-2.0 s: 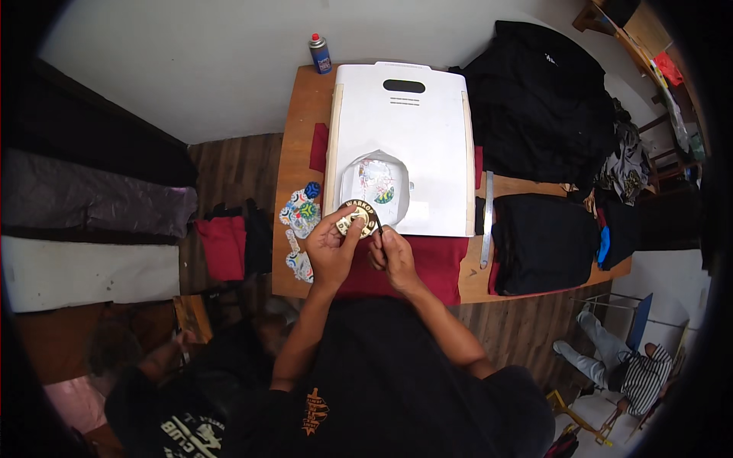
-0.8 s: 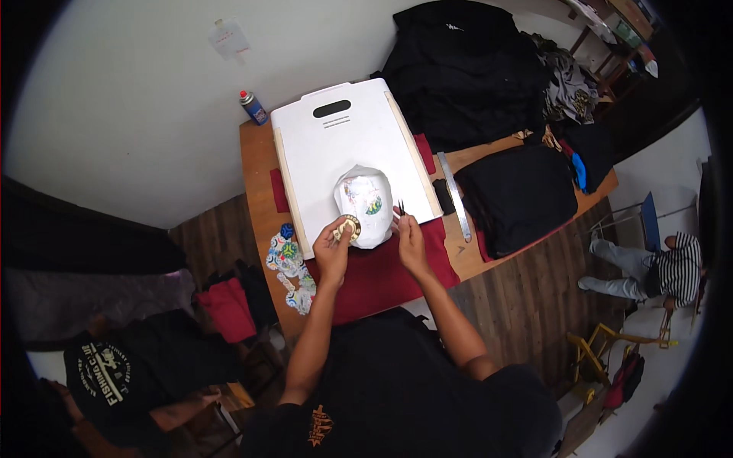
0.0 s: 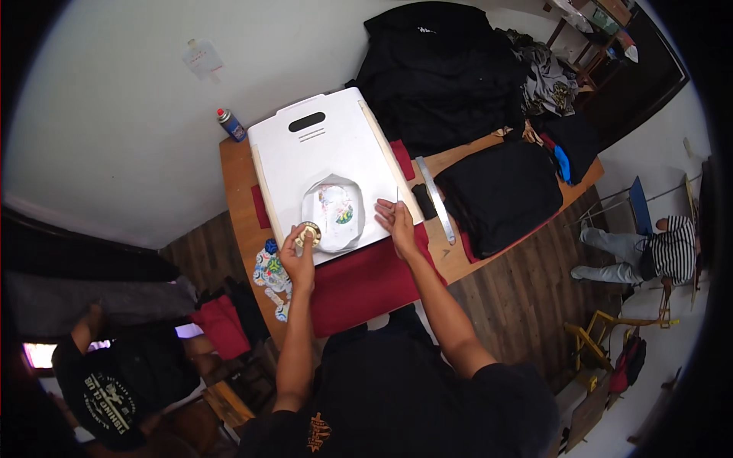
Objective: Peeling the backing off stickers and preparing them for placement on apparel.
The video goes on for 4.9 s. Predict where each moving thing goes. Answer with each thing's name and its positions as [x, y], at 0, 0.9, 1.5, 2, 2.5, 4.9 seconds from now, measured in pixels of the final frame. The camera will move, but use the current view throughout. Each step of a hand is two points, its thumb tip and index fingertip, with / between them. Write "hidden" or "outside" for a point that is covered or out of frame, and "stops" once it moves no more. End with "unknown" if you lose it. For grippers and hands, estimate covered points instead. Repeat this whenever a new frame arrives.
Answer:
round brown and cream sticker: [307, 235] [345, 233] [349, 235] stops
small dark thread snips: [399, 202] [393, 221] [377, 240] stops
left hand: [305, 232]/[300, 223] [341, 233]/[332, 222] [346, 238]/[337, 225] [348, 236]/[339, 223] stops
right hand: [402, 199]/[386, 199] [398, 224]/[389, 236] [377, 243]/[372, 258] stops

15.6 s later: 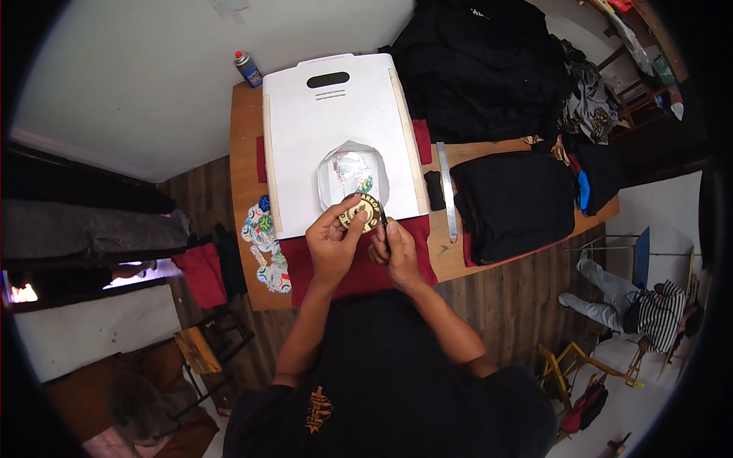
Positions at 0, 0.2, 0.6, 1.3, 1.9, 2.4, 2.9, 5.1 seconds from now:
small dark thread snips: [385, 224] [384, 222] [399, 215] [383, 222] stops
right hand: [387, 220]/[376, 238] [386, 220]/[376, 237] [402, 209]/[384, 220] [387, 222]/[371, 234] [386, 221]/[372, 236] [386, 220]/[373, 236] [391, 217]/[377, 232] [385, 219]/[372, 234]

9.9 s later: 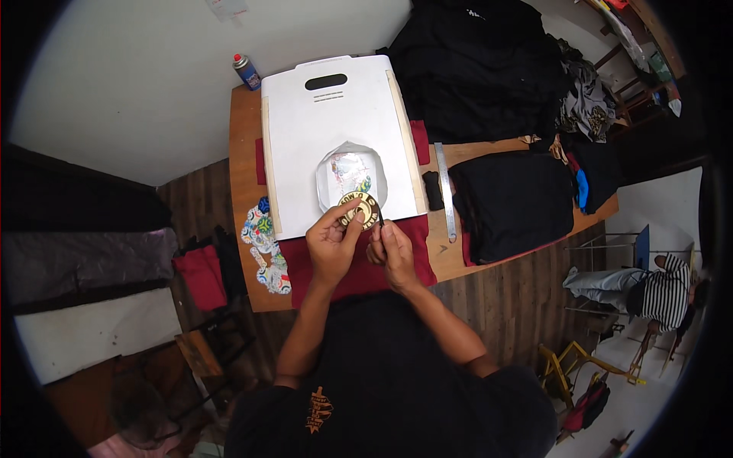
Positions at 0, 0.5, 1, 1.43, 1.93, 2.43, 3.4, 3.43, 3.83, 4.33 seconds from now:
round brown and cream sticker: hidden [358, 212] [359, 213] [359, 213] [361, 215] [369, 222] [371, 226] [371, 225] [358, 222] [356, 221]
small dark thread snips: [381, 223] [382, 223] [383, 223] [383, 222] [386, 220] [402, 218] [400, 220] [401, 220] [387, 221] [382, 231]

